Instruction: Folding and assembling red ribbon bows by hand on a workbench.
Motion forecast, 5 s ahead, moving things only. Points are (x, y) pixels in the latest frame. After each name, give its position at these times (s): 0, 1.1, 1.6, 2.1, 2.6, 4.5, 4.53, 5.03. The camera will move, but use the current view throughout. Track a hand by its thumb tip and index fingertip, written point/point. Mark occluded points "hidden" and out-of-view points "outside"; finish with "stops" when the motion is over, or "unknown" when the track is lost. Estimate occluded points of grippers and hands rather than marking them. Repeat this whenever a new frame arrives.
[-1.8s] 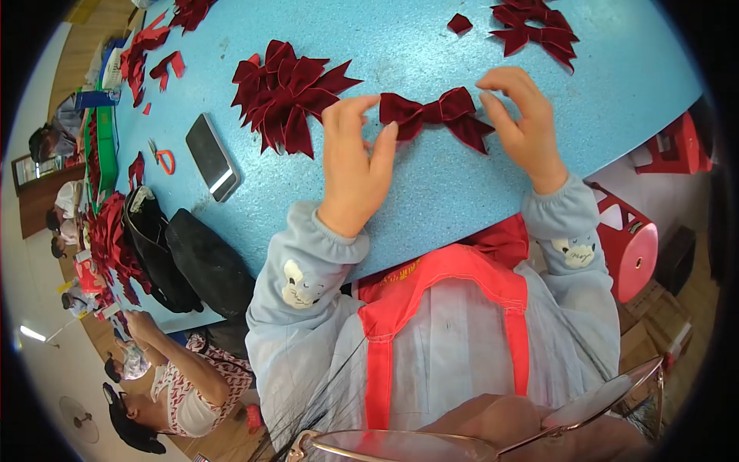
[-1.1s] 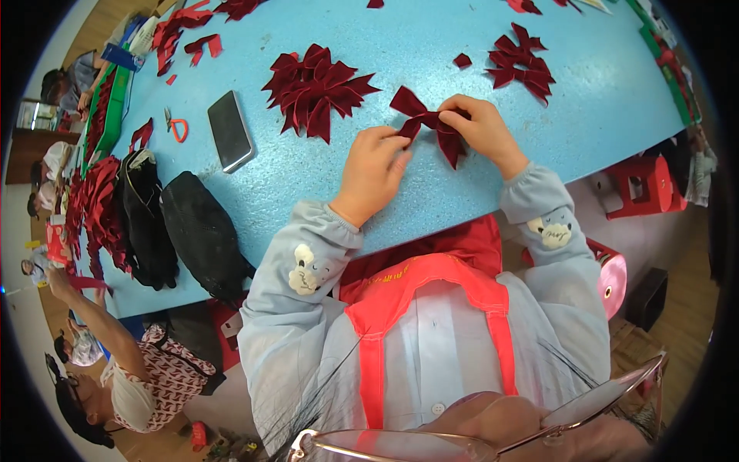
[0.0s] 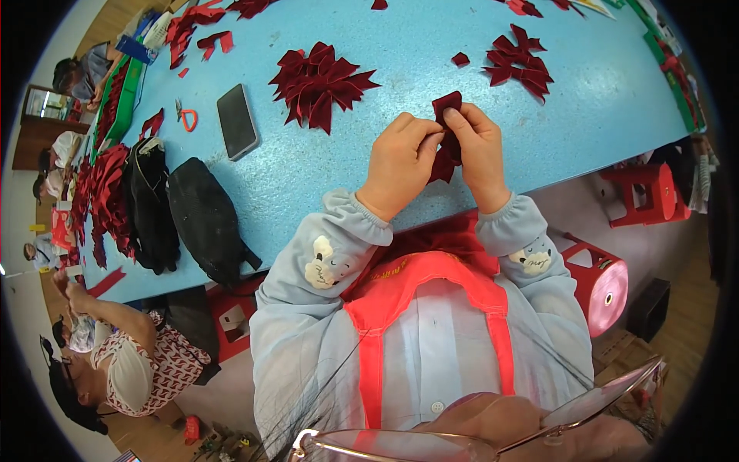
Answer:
dark red velvet ribbon bow: (446, 133) (440, 139) (446, 142) (439, 144) (431, 149) (446, 156) (446, 156) (447, 147)
left hand: (436, 137)/(435, 130) (430, 132)/(432, 135) (440, 146)/(441, 139) (434, 145)/(435, 146) (426, 142)/(430, 147) (440, 161)/(445, 159) (441, 162)/(446, 159) (446, 159)/(447, 159)
right hand: (451, 113)/(444, 119) (452, 139)/(447, 137) (456, 138)/(452, 137) (452, 141)/(451, 137) (453, 154)/(446, 145) (455, 152)/(451, 144) (454, 152)/(451, 146) (454, 135)/(458, 142)

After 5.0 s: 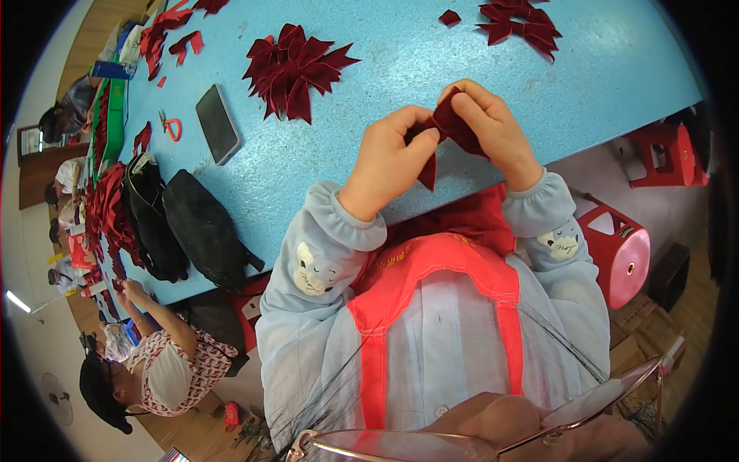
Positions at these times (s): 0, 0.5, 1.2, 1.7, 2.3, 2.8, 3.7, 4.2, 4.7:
dark red velvet ribbon bow: (441, 126) (448, 93) (460, 96) (451, 63) (471, 87) (449, 85) (439, 110) (445, 126) (438, 122)
left hand: (441, 140)/(444, 138) (377, 93)/(389, 98) (450, 111)/(444, 102) (427, 86)/(419, 72) (433, 92)/(436, 96) (415, 109)/(421, 107) (431, 116)/(436, 117) (422, 119)/(422, 121) (420, 120)/(416, 123)
right hand: (448, 111)/(455, 119) (469, 93)/(466, 95) (475, 108)/(465, 110) (511, 83)/(505, 84) (480, 66)/(470, 55) (475, 78)/(456, 71) (453, 108)/(443, 105) (452, 85)/(441, 86) (443, 93)/(441, 96)

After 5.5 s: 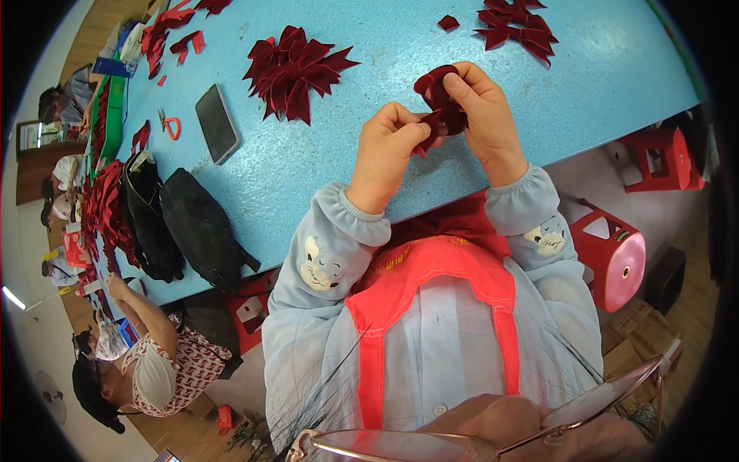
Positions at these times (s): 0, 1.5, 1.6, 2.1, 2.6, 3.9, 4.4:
dark red velvet ribbon bow: (442, 110) (444, 109) (443, 109) (438, 112) (421, 123) (396, 104) (418, 107)
left hand: (426, 124)/(422, 126) (410, 112)/(423, 96) (412, 113)/(424, 96) (411, 118)/(420, 100) (413, 123)/(417, 115) (383, 119)/(386, 106) (398, 113)/(405, 107)
right hand: (447, 80)/(439, 77) (461, 99)/(448, 86) (461, 99)/(449, 86) (455, 104)/(444, 92) (435, 125)/(431, 113) (454, 99)/(443, 76) (448, 85)/(439, 84)

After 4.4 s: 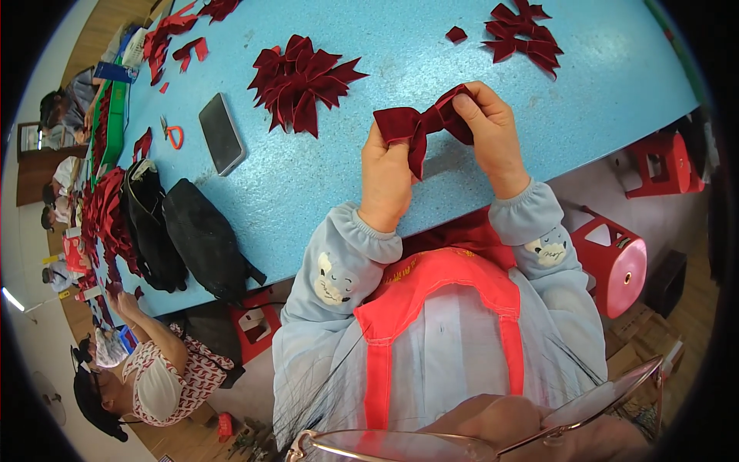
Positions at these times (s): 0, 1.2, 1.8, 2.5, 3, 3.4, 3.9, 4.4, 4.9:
dark red velvet ribbon bow: (428, 121) (432, 121) (440, 149) (438, 157) (441, 154) (432, 147) (441, 148) stops
left hand: (408, 126)/(415, 120) (413, 139)/(421, 140) (427, 168)/(420, 168) (428, 152)/(424, 153) (430, 147)/(425, 145) (410, 145)/(405, 150) (431, 139)/(431, 131) (416, 137)/(422, 132) (419, 135)/(423, 131)
right hand: (459, 99)/(450, 98) (462, 104)/(452, 82) (446, 122)/(436, 117) (442, 123)/(433, 120) (445, 116)/(435, 113) (448, 128)/(440, 123) (449, 134)/(441, 126) (456, 128)/(444, 124) (450, 132)/(441, 126)

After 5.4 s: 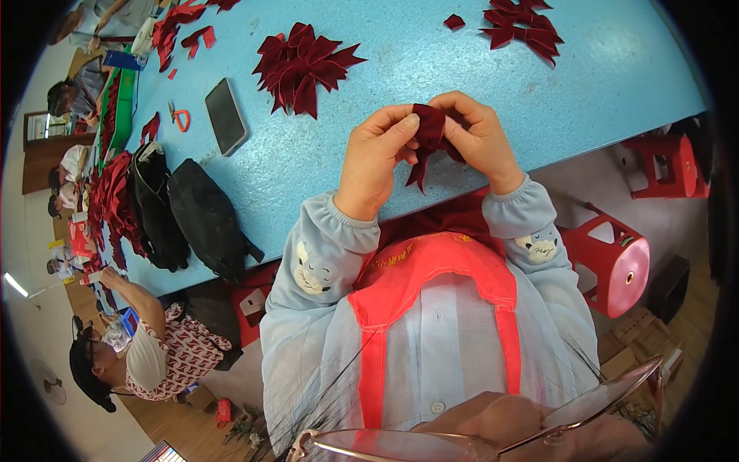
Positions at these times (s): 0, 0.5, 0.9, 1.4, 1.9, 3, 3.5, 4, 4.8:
dark red velvet ribbon bow: (430, 133) (443, 122) (449, 115) (437, 117) (428, 131) (422, 113) (420, 115) stops
left hand: (413, 119)/(421, 112) (424, 121)/(420, 106) (414, 135)/(406, 104) (413, 123)/(425, 107) (413, 131)/(427, 123) (391, 107)/(399, 109) (380, 106)/(393, 113) unknown
right hand: (442, 119)/(432, 108) (450, 110)/(434, 97) (473, 84)/(464, 73) (458, 86)/(448, 74) (443, 116)/(424, 103) (456, 98)/(439, 78) (454, 96)/(441, 82) stops

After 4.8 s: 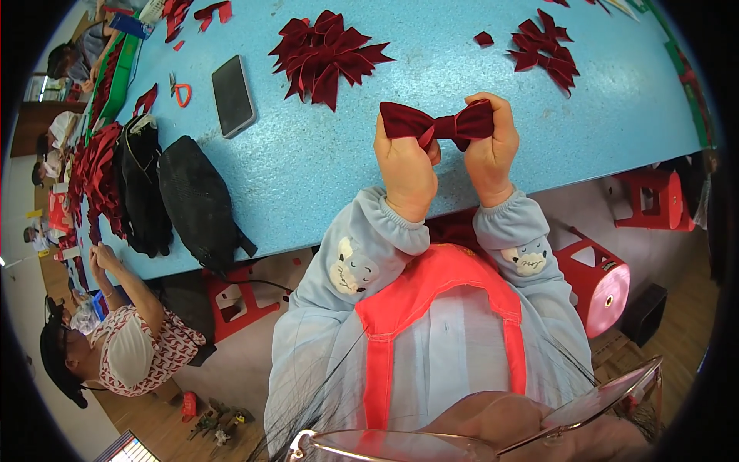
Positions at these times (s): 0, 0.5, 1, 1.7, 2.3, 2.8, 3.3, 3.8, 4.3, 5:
left hand: (403, 110)/(413, 122) (422, 109)/(427, 105) (392, 100)/(433, 121) (436, 118)/(449, 129) (420, 112)/(427, 131) (420, 114)/(427, 131) (430, 115)/(437, 127) (425, 115)/(429, 126) (429, 115)/(429, 131) (388, 101)/(428, 127)
right hand: (481, 115)/(474, 99) (484, 114)/(476, 98) (482, 117)/(476, 98) (488, 113)/(482, 99) (475, 118)/(474, 104) (471, 121)/(464, 104) (469, 118)/(461, 118) (475, 117)/(466, 122) stops

